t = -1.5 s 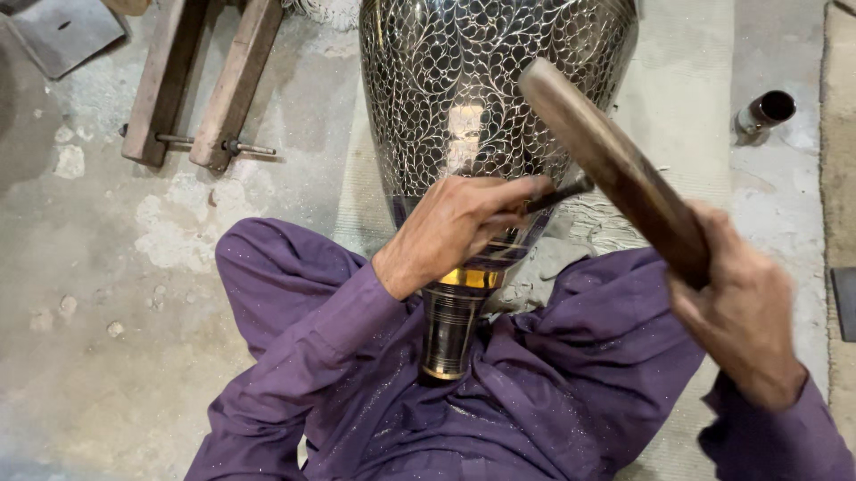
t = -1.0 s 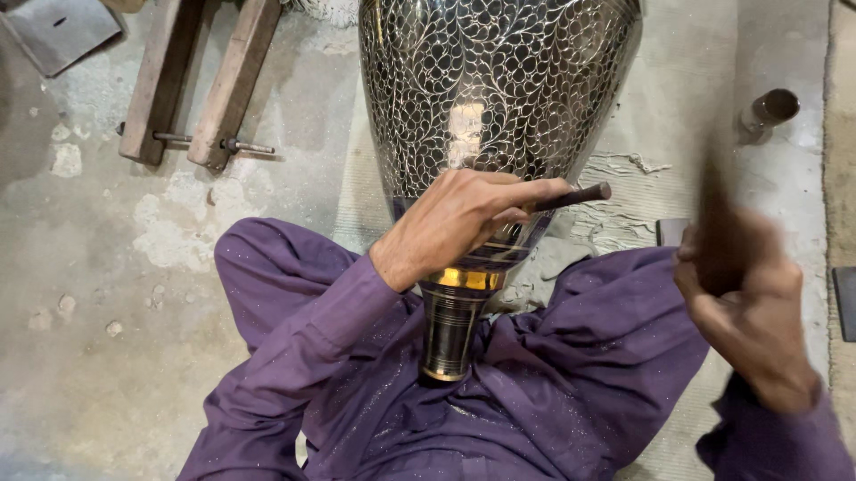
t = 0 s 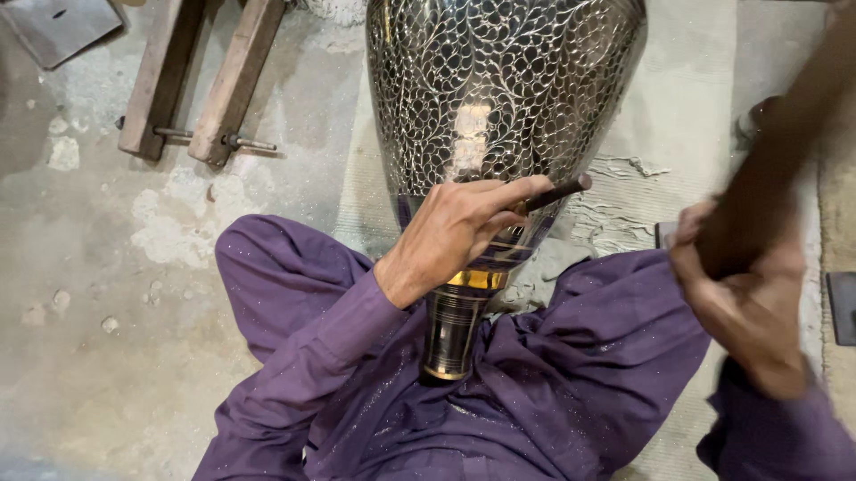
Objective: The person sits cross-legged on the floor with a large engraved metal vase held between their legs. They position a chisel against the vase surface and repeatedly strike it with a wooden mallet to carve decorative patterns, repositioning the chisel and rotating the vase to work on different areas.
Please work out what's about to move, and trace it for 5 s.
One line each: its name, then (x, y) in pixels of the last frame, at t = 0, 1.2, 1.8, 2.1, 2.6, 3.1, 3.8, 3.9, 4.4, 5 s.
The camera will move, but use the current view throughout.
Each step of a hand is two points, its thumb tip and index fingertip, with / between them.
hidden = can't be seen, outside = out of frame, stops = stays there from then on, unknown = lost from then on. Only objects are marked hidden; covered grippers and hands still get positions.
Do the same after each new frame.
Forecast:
long wooden mallet stick: (782, 144) (634, 164) (727, 164) (781, 145) (761, 117) (648, 153) (605, 156) (666, 139) (711, 107) (635, 152)
right hand: (677, 237)/(703, 189) (699, 235)/(723, 192) (688, 229)/(728, 187) (683, 232)/(716, 201) (711, 229)/(759, 205) (702, 231)/(735, 184) (684, 235)/(702, 198) (693, 216)/(734, 183) (712, 228)/(767, 184) (711, 230)/(734, 182)

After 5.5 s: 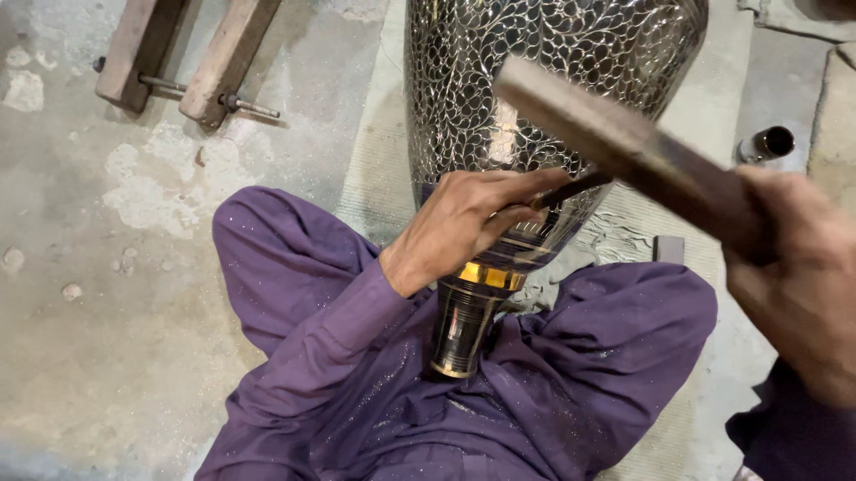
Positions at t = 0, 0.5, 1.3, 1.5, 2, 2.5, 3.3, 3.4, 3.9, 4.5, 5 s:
thin dark metal chisel: (563, 192) (558, 199) (572, 194) (570, 200) (562, 195) (553, 197) (560, 194) (557, 195) (549, 190) (536, 191) (538, 196)
long wooden mallet stick: (638, 151) (640, 165) (741, 134) (774, 193) (774, 197) (779, 187) (821, 206) (640, 177) (621, 150) (816, 120) (822, 155)
left hand: (535, 214)/(567, 173) (534, 223)/(561, 182) (543, 217)/(583, 173) (542, 218)/(582, 177) (528, 214)/(566, 174) (530, 222)/(555, 179) (535, 215)/(569, 175) (531, 213)/(567, 174) (525, 213)/(549, 169) (518, 215)/(538, 169) (519, 218)/(540, 173)
right hand: (712, 237)/(736, 178) (720, 241)/(739, 185) (728, 236)/(771, 219) (739, 258)/(758, 206) (735, 248)/(749, 210) (715, 231)/(729, 187) (744, 237)/(765, 210) (746, 240)/(765, 203) (721, 223)/(742, 175) (732, 234)/(763, 203) (751, 248)/(798, 196)

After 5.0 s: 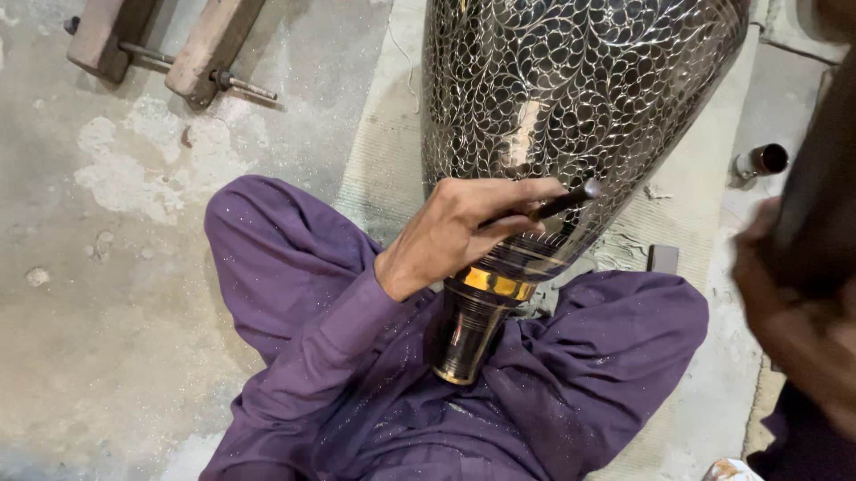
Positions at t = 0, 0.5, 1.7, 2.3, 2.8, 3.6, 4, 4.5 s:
thin dark metal chisel: (554, 206) (564, 193) (560, 195) (552, 199) (545, 192) (548, 195) (537, 193) (524, 191)
long wooden mallet stick: (827, 180) (717, 144) (721, 176) (629, 151) (657, 166) (652, 164) (658, 125) (604, 130)
left hand: (532, 227)/(559, 183) (541, 215)/(573, 171) (531, 215)/(560, 176) (529, 219)/(554, 180) (526, 213)/(548, 174) (522, 212)/(552, 175) (515, 217)/(535, 172) (506, 218)/(521, 173)
right hand: (747, 265)/(800, 219) (723, 251)/(781, 173) (751, 241)/(741, 166) (749, 232)/(746, 147) (770, 249)/(754, 164) (746, 248)/(743, 176) (730, 213)/(756, 155) (706, 219)/(718, 125)

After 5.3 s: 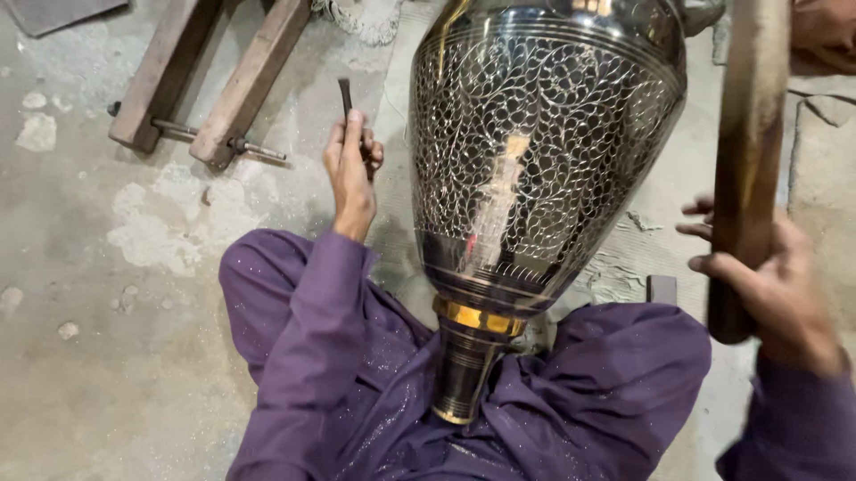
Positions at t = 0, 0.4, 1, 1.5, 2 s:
thin dark metal chisel: (354, 123) (368, 106) (388, 82) (394, 69) (412, 181)
long wooden mallet stick: (749, 154) (717, 153) (664, 174) (631, 194) (699, 294)
left hand: (354, 82)/(367, 84) (419, 83)/(459, 96) (403, 44)/(425, 54) (416, 39)/(414, 48) (417, 179)/(426, 175)
right hand: (701, 255)/(704, 196) (678, 226)/(672, 179) (630, 187)/(625, 165) (605, 190)/(609, 192) (614, 336)/(628, 294)

